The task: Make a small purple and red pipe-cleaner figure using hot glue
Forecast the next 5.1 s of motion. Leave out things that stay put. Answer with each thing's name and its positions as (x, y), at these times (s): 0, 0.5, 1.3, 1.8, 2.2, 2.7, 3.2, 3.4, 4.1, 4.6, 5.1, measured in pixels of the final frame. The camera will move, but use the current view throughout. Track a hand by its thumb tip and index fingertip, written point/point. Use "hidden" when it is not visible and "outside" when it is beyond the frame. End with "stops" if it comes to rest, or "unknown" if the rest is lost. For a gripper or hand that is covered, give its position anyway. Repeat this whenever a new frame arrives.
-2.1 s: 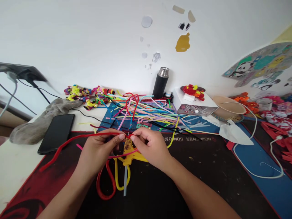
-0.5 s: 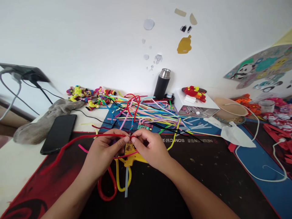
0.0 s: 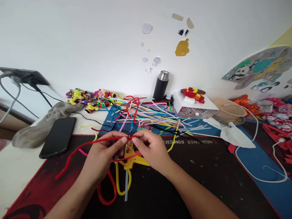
long red pipe cleaner: (90, 142) (89, 138) (94, 139) (91, 139) (92, 137) (95, 131) (103, 127) (107, 117) (105, 115) (111, 116) (121, 115)
left hand: (129, 137)/(127, 139) (129, 141)/(129, 142) (129, 137)/(127, 138) (127, 137)/(126, 140) (127, 136)/(125, 140) (125, 136)/(123, 140) (129, 142)/(129, 145) (130, 141)/(129, 139) (129, 140)/(126, 144) (131, 140)/(128, 143) (133, 142)/(130, 144)
right hand: (132, 139)/(132, 142) (131, 146)/(131, 150) (132, 138)/(132, 140) (133, 141)/(135, 146) (132, 141)/(134, 146) (131, 143)/(137, 149) (130, 149)/(134, 155) (131, 145)/(134, 148) (130, 141)/(132, 145) stops

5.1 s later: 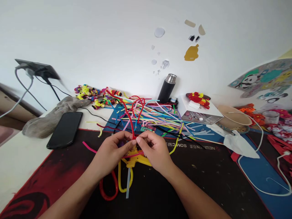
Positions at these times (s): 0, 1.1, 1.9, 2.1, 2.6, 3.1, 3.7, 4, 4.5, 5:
long red pipe cleaner: (128, 113) (137, 137) (133, 137) (132, 136) (131, 135) (130, 137) (135, 138) (135, 139) (135, 137) (138, 135)
small purple pipe-cleaner piece: hidden hidden (122, 149) (120, 149) (119, 147) (117, 146) (121, 144) (121, 144) (119, 143) hidden
left hand: (139, 141)/(134, 143) (134, 140)/(132, 143) (131, 133)/(129, 138) (131, 132)/(129, 136) (133, 131)/(128, 136) (131, 131)/(126, 133) (136, 139)/(133, 141) (135, 140)/(133, 142) (136, 137)/(133, 140) (143, 144)/(138, 141)
right hand: (137, 138)/(138, 144) (138, 139)/(136, 137) (137, 140)/(133, 141) (135, 140)/(131, 141) (132, 143)/(127, 147) (131, 147)/(134, 159) (136, 139)/(132, 138) (136, 143)/(135, 146) (136, 140)/(137, 143) (138, 136)/(140, 140)

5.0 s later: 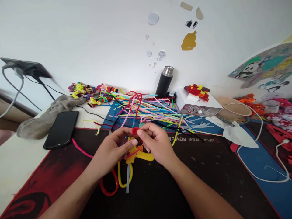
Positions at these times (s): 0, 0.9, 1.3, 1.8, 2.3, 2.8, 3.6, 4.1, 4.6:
long red pipe cleaner: (135, 131) (125, 155) (116, 144) (105, 137) (100, 131) (102, 132) (102, 126) (105, 119) (103, 123)
small purple pipe-cleaner piece: hidden hidden (117, 151) (120, 146) hidden hidden hidden hidden hidden
left hand: (141, 140)/(135, 137) (142, 144)/(138, 149) (130, 131)/(134, 142) (134, 132)/(130, 134) (131, 131)/(129, 134) (132, 132)/(131, 135) (129, 134)/(130, 135) stops
right hand: (135, 132)/(137, 136) (141, 126)/(141, 128) (144, 122)/(145, 127) (139, 127)/(140, 131) (133, 131)/(136, 135) (135, 129)/(141, 135) (130, 138)/(137, 142) stops

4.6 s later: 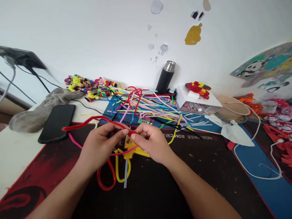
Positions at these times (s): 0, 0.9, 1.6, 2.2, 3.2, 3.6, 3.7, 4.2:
long red pipe cleaner: (100, 118) (97, 122) (97, 123) (98, 125) (110, 111) (101, 119) (101, 126) (100, 133)
left hand: (129, 130)/(127, 132) (129, 131)/(128, 131) (131, 129)/(128, 125) (130, 131)/(130, 131) (133, 130)/(127, 136) (131, 129)/(125, 135) (131, 130)/(127, 134) (133, 133)/(128, 134)

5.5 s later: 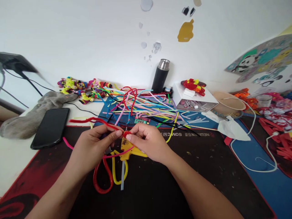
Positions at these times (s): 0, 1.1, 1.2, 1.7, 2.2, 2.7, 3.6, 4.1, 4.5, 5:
long red pipe cleaner: (101, 121) (109, 120) (108, 119) (108, 121) (106, 120) (114, 119) (119, 126) (107, 123) stops
left hand: (124, 131)/(120, 136) (126, 131)/(122, 137) (125, 130)/(122, 136) (125, 130)/(122, 135) (121, 128)/(119, 135) (125, 131)/(121, 137) (126, 134)/(125, 138) (132, 137)/(128, 138) (127, 132)/(124, 139) (126, 131)/(123, 138)
right hand: (123, 136)/(131, 139) (122, 135)/(128, 136) (122, 134)/(128, 135) (124, 135)/(129, 138) (125, 135)/(129, 138) (124, 138)/(128, 141) (123, 141)/(127, 145) (128, 131)/(132, 135) (126, 133)/(129, 136) (125, 135)/(130, 138)

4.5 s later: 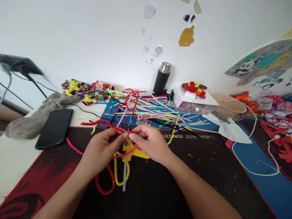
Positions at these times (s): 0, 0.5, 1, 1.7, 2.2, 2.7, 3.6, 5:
long red pipe cleaner: (109, 124) (109, 122) (129, 128) (108, 120) (118, 125) (102, 131) (103, 132) (114, 125)
left hand: (130, 133)/(126, 140) (129, 132)/(126, 139) (129, 138)/(127, 141) (127, 129)/(124, 135) (128, 136)/(126, 139) (131, 133)/(127, 135) (130, 134)/(127, 135) (111, 121)/(107, 125)
right hand: (129, 135)/(132, 138) (128, 136)/(132, 140) (128, 142)/(131, 145) (127, 136)/(130, 137) (129, 139)/(132, 143) (129, 134)/(131, 136) (127, 137)/(130, 137) (133, 129)/(139, 134)

